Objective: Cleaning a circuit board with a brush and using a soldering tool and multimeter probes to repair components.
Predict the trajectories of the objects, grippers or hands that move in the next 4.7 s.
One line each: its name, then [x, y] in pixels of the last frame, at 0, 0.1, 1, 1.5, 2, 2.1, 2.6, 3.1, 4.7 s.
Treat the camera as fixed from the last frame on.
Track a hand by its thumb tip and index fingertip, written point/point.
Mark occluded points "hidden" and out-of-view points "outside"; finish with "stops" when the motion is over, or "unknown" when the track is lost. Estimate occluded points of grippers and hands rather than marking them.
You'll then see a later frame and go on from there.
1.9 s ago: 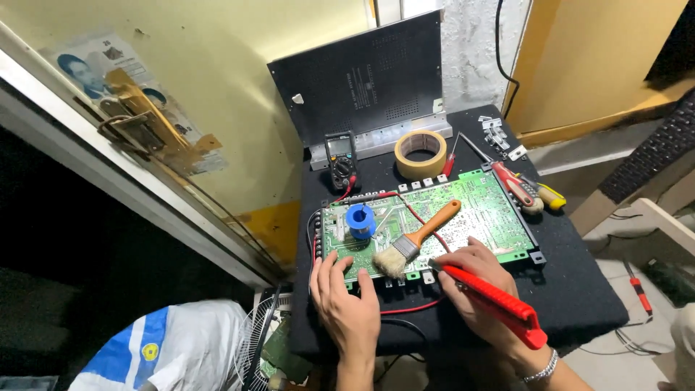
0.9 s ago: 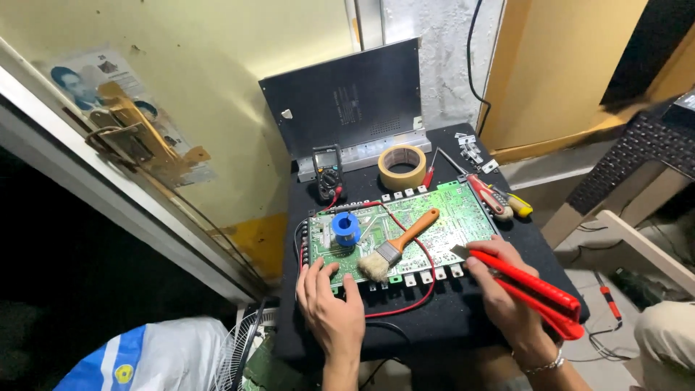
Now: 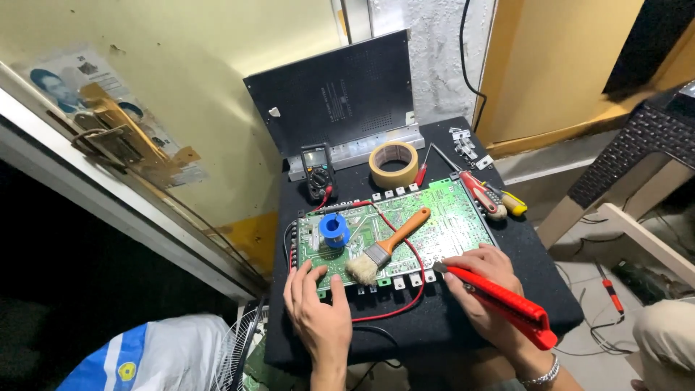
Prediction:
red utility knife: [500, 298] [502, 297] [493, 299] [491, 306] [497, 302] [494, 305] [492, 302] [526, 310] [488, 284]
right hand: [447, 275]/[445, 266] [449, 275]/[447, 266] [444, 278]/[441, 264] [441, 284]/[438, 269] [446, 277]/[444, 264] [444, 280]/[442, 267] [445, 275]/[446, 260] [479, 266]/[480, 252] [472, 272]/[468, 261]

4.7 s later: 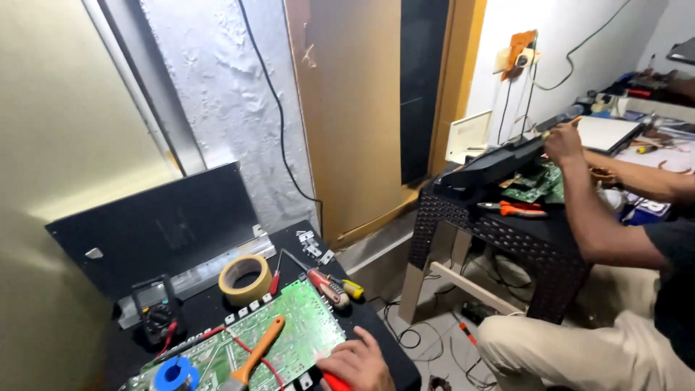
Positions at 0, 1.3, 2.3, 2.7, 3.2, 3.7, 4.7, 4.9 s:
red utility knife: [336, 382] outside outside outside outside outside outside outside
right hand: [319, 376]/[316, 365] outside/[312, 387] outside/[312, 381] outside/[316, 378] outside/[316, 377] stops

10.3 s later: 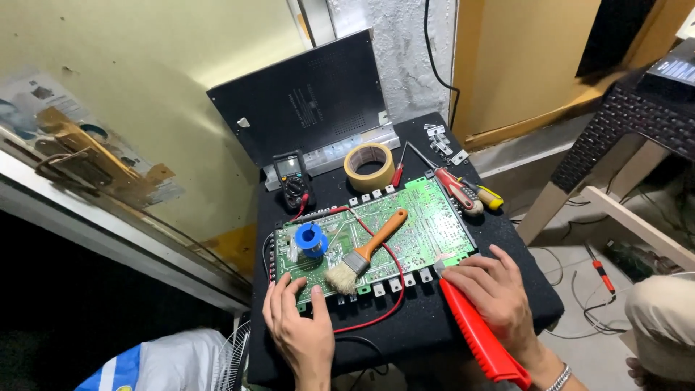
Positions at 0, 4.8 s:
red utility knife: [478, 329] [518, 280]
left hand: [315, 292]/[305, 285] [409, 335]/[423, 331]
right hand: [455, 295]/[446, 272] [489, 268]/[493, 252]

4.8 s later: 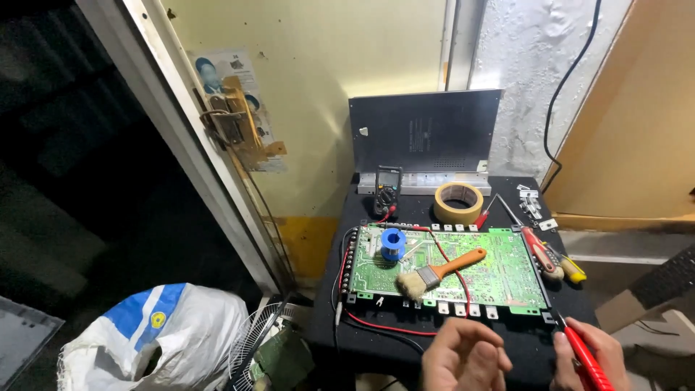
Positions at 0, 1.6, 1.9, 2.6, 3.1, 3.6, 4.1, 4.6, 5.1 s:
red utility knife: [584, 356] [566, 293] [565, 306] [566, 312] [578, 314] stops
paintbrush with orange handle: [441, 273] [441, 273] [441, 273] [441, 273] [441, 273] [441, 273] [441, 273] [446, 330] [437, 378]
multimeter probe with black lead: [339, 311] [339, 311] [339, 311] [331, 314] [317, 331] [305, 336] [282, 359] [272, 352] [389, 310]
multimeter probe with red lead: [400, 227] [400, 227] [400, 227] [400, 227] [400, 227] [402, 226] [442, 206] [446, 266] [456, 268]
right hand: [558, 332]/[566, 319] [562, 312]/[580, 299] [565, 320]/[569, 312] [548, 322]/[555, 299] [401, 352]/[398, 336] [423, 227]/[418, 221] [450, 207]/[447, 210] [455, 311]/[441, 268] [455, 298]/[454, 274]

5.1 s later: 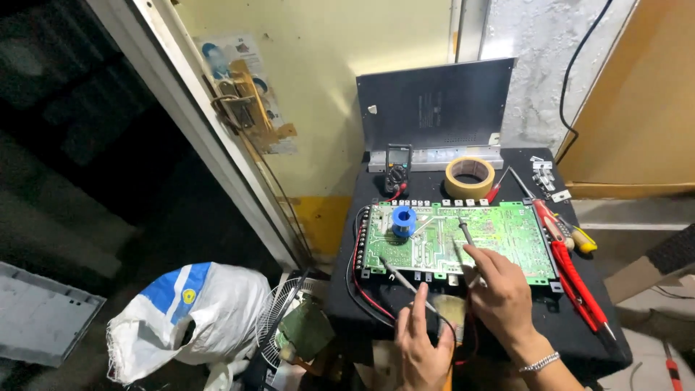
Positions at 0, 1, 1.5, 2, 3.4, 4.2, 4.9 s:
paintbrush with orange handle: [451, 342] [384, 259] [387, 249] [388, 243] [388, 243] [378, 217] [545, 252]
multimeter probe with black lead: [404, 281] [348, 223] [364, 193] [473, 250] [473, 265] [465, 260] [459, 257]
multimeter probe with red lead: [469, 240] [565, 331] [588, 333] [570, 323] [498, 304] [488, 294] [478, 292]
left hand: [451, 325]/[423, 285] [403, 257]/[372, 222] [392, 201]/[369, 181] [460, 273]/[463, 254] [486, 297]/[490, 284] [480, 293]/[485, 274] [469, 288]/[477, 271]
right hand: [469, 268]/[467, 246] [562, 327]/[556, 319] [570, 319]/[559, 312] [550, 306]/[551, 287] [500, 314]/[489, 289] [401, 236]/[383, 214] [533, 260]/[544, 269]

